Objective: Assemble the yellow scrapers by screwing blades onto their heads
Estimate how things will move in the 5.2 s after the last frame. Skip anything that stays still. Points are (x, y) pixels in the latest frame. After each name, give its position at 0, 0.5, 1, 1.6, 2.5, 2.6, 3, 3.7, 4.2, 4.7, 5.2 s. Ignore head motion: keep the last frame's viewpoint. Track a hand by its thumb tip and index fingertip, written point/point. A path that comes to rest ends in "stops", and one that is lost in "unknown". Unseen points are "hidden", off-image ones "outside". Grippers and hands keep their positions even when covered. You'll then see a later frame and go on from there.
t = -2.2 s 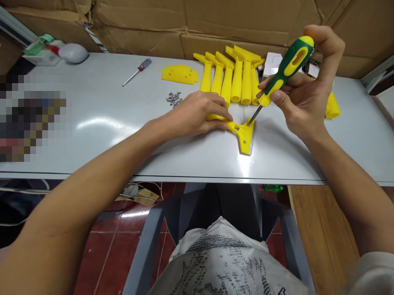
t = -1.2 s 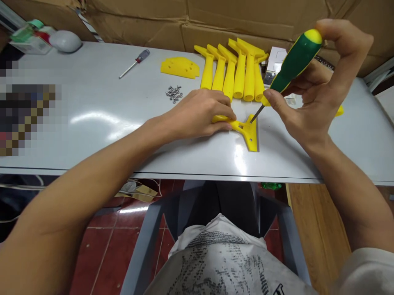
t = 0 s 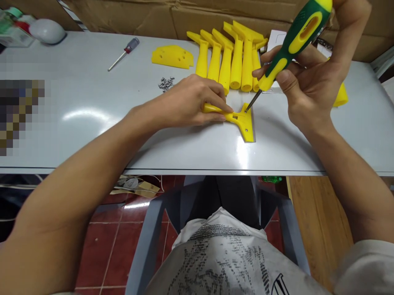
green and yellow screwdriver: (283, 59) (282, 59) (281, 60) (287, 60) (281, 61) (280, 62) (278, 63) (296, 54) (283, 61) stops
right hand: (297, 93)/(334, 2) (297, 90)/(321, 2) (295, 102)/outside (257, 82)/(317, 12) (280, 84)/(311, 1) (279, 89)/(313, 4) (287, 97)/outside (277, 86)/outside (293, 105)/outside (275, 68)/outside (283, 79)/outside

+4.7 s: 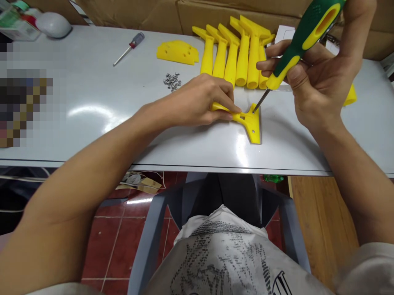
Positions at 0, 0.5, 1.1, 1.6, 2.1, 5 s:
green and yellow screwdriver: (292, 56) (292, 57) (286, 57) (286, 57) (295, 61) (287, 116)
yellow scraper with blade: (235, 117) (234, 116) (235, 116) (235, 116) (235, 116) (214, 120)
left hand: (242, 122)/(242, 119) (240, 120)/(241, 117) (239, 117)/(241, 117) stops
right hand: (285, 63)/outside (293, 74)/outside (281, 83)/outside (276, 81)/(287, 27) (274, 92)/(283, 33) unknown

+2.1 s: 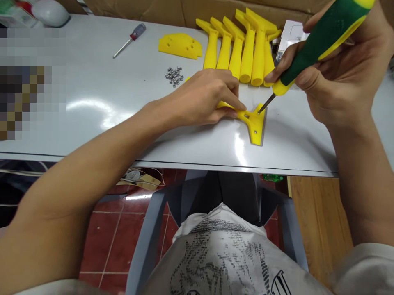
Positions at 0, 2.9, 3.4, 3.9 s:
green and yellow screwdriver: (305, 57) (292, 115) stops
yellow scraper with blade: (239, 114) (216, 117) stops
grey computer mouse: (50, 12) hidden hidden (216, 219)

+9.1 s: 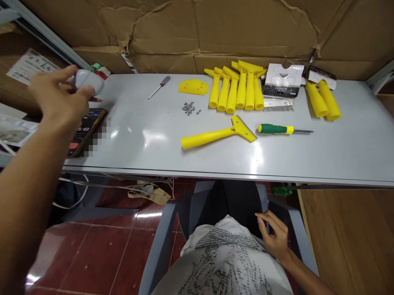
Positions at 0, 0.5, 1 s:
right hand: (261, 216)/(255, 217) (275, 218)/(266, 217) (294, 81)/(307, 88)

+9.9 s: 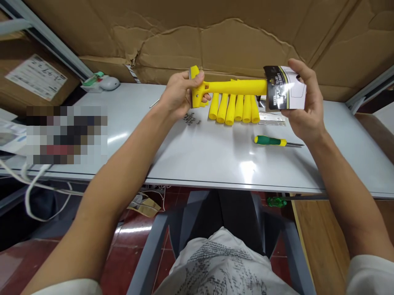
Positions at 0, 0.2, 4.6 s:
left hand: (214, 70)/(200, 80) (215, 69)/(199, 79) (211, 90)/(211, 89)

